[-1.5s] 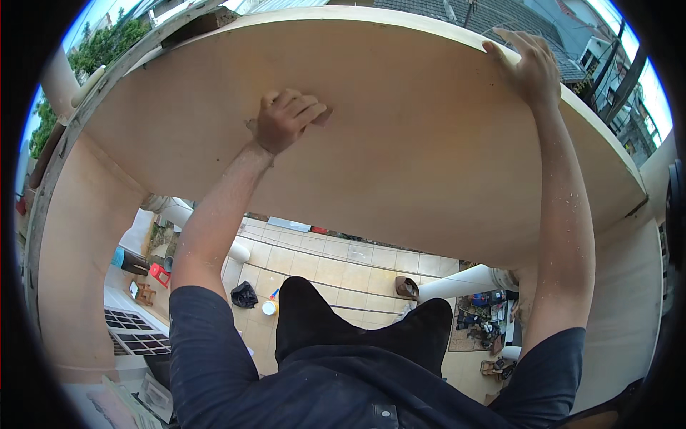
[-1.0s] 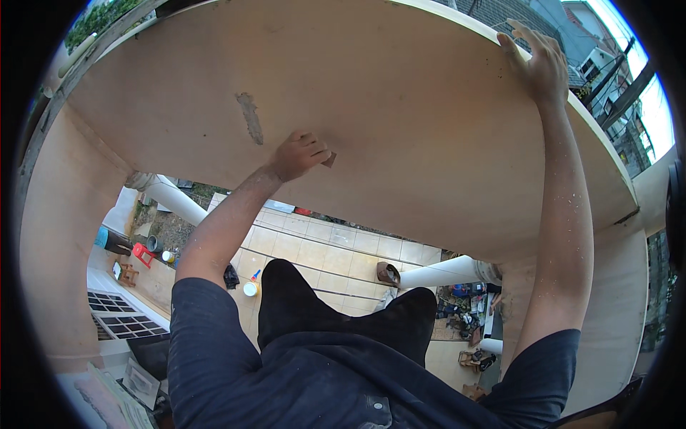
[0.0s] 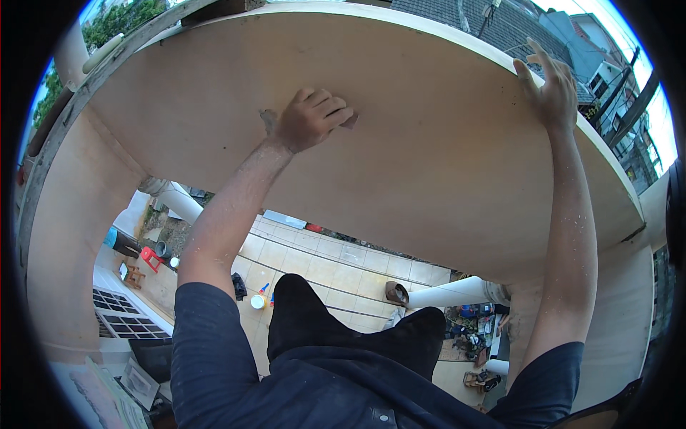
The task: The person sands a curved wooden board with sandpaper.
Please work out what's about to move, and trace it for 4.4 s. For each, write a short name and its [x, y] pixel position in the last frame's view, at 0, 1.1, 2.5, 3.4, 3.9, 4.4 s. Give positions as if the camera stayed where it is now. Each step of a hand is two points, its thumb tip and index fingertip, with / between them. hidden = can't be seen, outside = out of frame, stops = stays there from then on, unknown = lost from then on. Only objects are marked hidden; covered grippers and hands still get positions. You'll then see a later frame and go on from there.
folded brown sandpaper: [347, 119] [321, 30] [320, 57] [298, 27] [314, 153] [303, 103]
left hand: [339, 119]/[347, 113] [315, 31]/[320, 25] [309, 55]/[321, 51] [293, 32]/[300, 27] [307, 158]/[316, 153] [297, 107]/[303, 98]
right hand: [511, 64]/[531, 40] [512, 63]/[531, 42] [510, 64]/[526, 48] stops

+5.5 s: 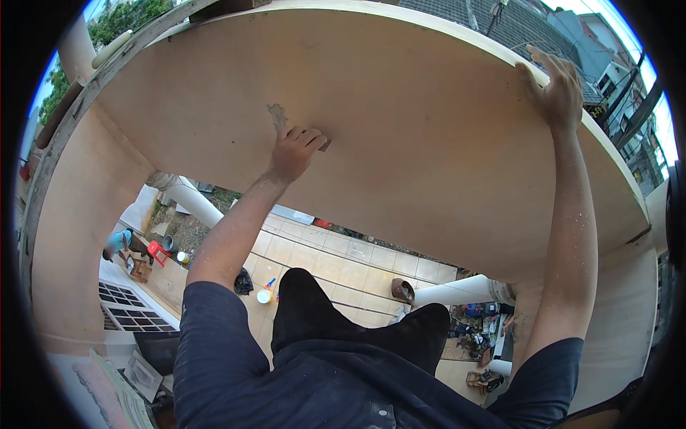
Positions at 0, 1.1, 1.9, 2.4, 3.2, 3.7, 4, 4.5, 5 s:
folded brown sandpaper: [323, 144] hidden [287, 31] [296, 127] [283, 80] [265, 57] [277, 68] [261, 78] [291, 165]
left hand: [314, 142]/[321, 140] [277, 6]/[280, 0] [275, 33]/[281, 28] [288, 131]/[294, 125] [279, 85]/[284, 75] [258, 55]/[268, 48] [274, 70]/[278, 61] [250, 83]/[260, 74] [283, 170]/[289, 162]

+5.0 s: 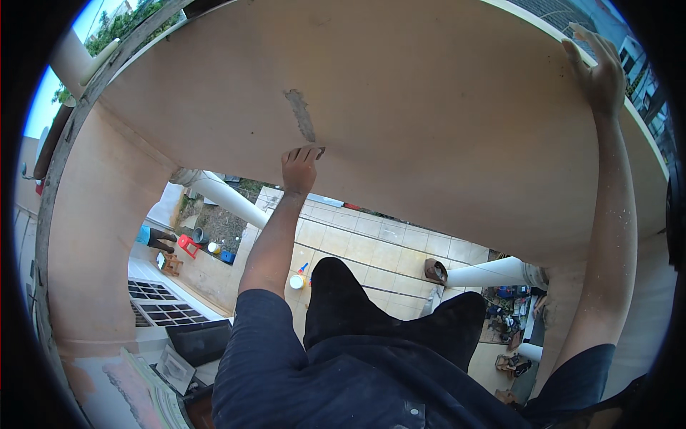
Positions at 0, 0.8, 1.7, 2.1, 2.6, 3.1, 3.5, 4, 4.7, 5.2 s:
folded brown sandpaper: [318, 153] [312, 131] [321, 159] [261, 74] [319, 155] [286, 66] [320, 160] [294, 83] [280, 61] [298, 127]
left hand: [311, 159]/[316, 150] [308, 132]/[311, 124] [315, 163]/[319, 155] [257, 77]/[260, 67] [314, 160]/[318, 153] [285, 70]/[284, 61] [317, 163]/[319, 157] [294, 82]/[290, 77] [283, 64]/[279, 59] [302, 130]/[298, 123]
right hand: [567, 42]/[575, 25] [570, 42]/[578, 27] [565, 41]/[574, 27] [568, 40]/[576, 24] [562, 43]/[573, 28] [565, 40]/[577, 28] [561, 40]/[573, 27] [504, 26]/outside [493, 23]/[518, 4] [412, 16]/outside

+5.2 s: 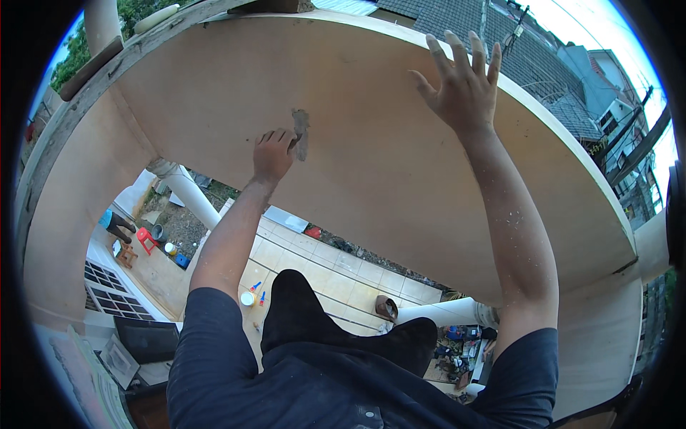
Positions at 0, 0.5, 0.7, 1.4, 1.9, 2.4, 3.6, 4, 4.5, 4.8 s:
folded brown sandpaper: [293, 142] [301, 177] [308, 145] [326, 163] [319, 29] [319, 143] [338, 26] [326, 178] [355, 50] [335, 174]
left hand: [296, 145]/[294, 138] [300, 179]/[301, 174] [308, 147]/[308, 142] [318, 156]/[322, 151] [322, 26]/[319, 23] [319, 145]/[321, 143] [341, 34]/[341, 33] [325, 177]/[325, 175] [362, 47]/[359, 48] [331, 174]/[337, 173]
right hand: [421, 68]/[435, 36] [394, 45]/[426, 32] [398, 46]/[431, 37] [391, 47]/[425, 41] stops

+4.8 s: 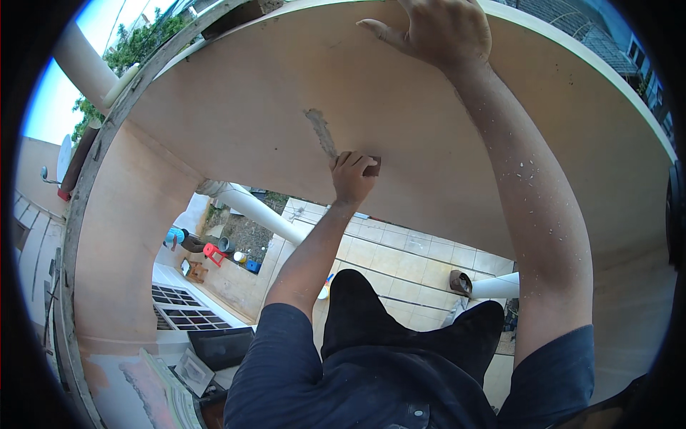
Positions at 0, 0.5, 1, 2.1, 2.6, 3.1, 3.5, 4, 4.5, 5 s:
folded brown sandpaper: [371, 166] [328, 40] [366, 156] [323, 33] [384, 177] [355, 48] [376, 199] [386, 240] [390, 256] [393, 258]
left hand: [367, 167]/[372, 164] [336, 16]/[331, 24] [365, 153]/[367, 153] [337, 10]/[333, 13] [381, 175]/[385, 175] [348, 42]/[357, 39] [383, 196]/[378, 190] [375, 231]/[385, 234] [386, 246]/[392, 250] [390, 246]/[393, 252]
right hand: [369, 20]/[414, 1] [369, 18]/outside [370, 19]/[413, 2] outside [404, 2]/[417, 5] [403, 2]/[416, 5] [396, 7]/outside [392, 42]/[369, 13] [382, 148]/[355, 118] [355, 67]/[319, 30]

